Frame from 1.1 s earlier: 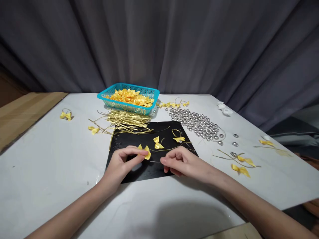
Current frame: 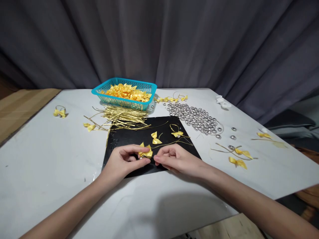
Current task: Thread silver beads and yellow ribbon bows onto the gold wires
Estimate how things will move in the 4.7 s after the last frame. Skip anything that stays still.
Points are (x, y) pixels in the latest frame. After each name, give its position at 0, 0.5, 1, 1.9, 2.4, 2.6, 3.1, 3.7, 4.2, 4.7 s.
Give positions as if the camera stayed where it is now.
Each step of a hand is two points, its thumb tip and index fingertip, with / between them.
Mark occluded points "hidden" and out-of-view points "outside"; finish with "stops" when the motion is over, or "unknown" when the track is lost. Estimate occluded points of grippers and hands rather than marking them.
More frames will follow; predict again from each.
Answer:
yellow ribbon bow: (146, 151) (145, 151) (145, 151) (145, 150) (145, 151) (146, 151) (146, 153) (146, 144) (143, 145) (143, 140)
thin gold wire: (153, 159) (154, 158) (154, 156) (152, 158) (152, 158) (153, 158) (154, 158) (157, 148) (158, 148) (156, 146)
pink thread snips: hidden hidden hidden hidden hidden hidden hidden (168, 151) (172, 134) (177, 138)
left hand: (150, 160)/(149, 151) (149, 160)/(149, 150) (150, 159)/(149, 150) (148, 159)/(148, 149) (149, 159)/(149, 150) (150, 160)/(150, 150) (150, 163)/(150, 152) (149, 163)/(150, 142) (145, 152)/(146, 143) (142, 152)/(145, 135)
right hand: (150, 160)/(158, 165) (155, 161)/(162, 167) (154, 158)/(160, 167) (151, 164)/(159, 166) (150, 163)/(158, 167) (151, 163)/(157, 166) (154, 162)/(159, 167) (162, 144)/(164, 156) (170, 136)/(173, 135) (141, 145)/(142, 151)

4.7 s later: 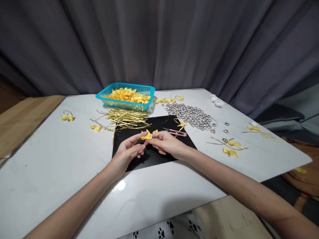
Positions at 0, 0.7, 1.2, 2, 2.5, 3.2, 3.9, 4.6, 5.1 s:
yellow ribbon bow: (147, 136) (146, 138) (147, 142) (144, 139) (132, 136) (119, 132) (134, 143) (131, 145) (128, 143)
thin gold wire: (158, 140) (154, 138) (153, 136) (151, 134) (156, 126) (152, 130) (153, 136) (153, 135) (152, 133)
pink thread snips: (175, 133) (175, 133) (175, 133) (175, 133) (175, 133) (175, 133) (175, 133) (175, 128) (176, 125)
left hand: (147, 145)/(148, 132) (144, 138)/(144, 139) (146, 140)/(144, 145) (144, 136)/(142, 140) (131, 134)/(130, 136) (116, 131)/(119, 129) (141, 142)/(136, 137) (136, 148)/(136, 137) (135, 144)/(134, 137)
right hand: (145, 140)/(146, 146) (157, 138)/(159, 147) (149, 142)/(148, 138) (152, 133)/(154, 136) (174, 120)/(177, 126) (181, 127)/(183, 133) (173, 119)/(172, 122) (174, 132)/(175, 131) (174, 130)/(175, 132)

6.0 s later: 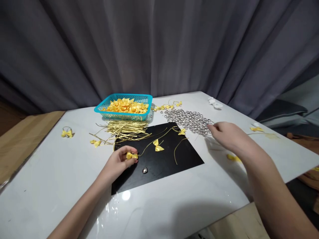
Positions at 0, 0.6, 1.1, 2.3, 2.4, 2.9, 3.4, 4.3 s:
pink thread snips: (212, 124) (141, 163) stops
left hand: (139, 160)/(135, 152) (136, 159)/(139, 155) (136, 161)/(137, 150) (134, 161)/(135, 148) (134, 161)/(135, 149) (134, 161)/(135, 149) (134, 163)/(136, 151) (133, 165)/(136, 150)
right hand: (206, 127)/(211, 137) (146, 161)/(146, 171) (142, 161)/(145, 165) (139, 163)/(141, 167) stops

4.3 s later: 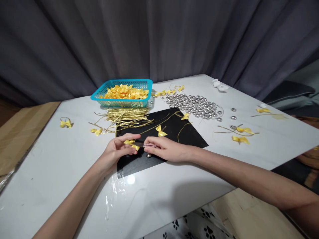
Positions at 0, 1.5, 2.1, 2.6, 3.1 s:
thin gold wire: (155, 127) (154, 129) (153, 131) (151, 136) (151, 136)
pink thread snips: (147, 145) (149, 147) (159, 129) (170, 125) (184, 129)
left hand: (137, 150)/(139, 135) (138, 152)/(140, 134) (140, 152)/(141, 142) (134, 93)/(120, 105) (119, 91)/(115, 91)
right hand: (143, 149)/(148, 152) (145, 149)/(150, 154) (154, 134)/(160, 137) (172, 126)/(174, 129) (187, 129)/(182, 129)

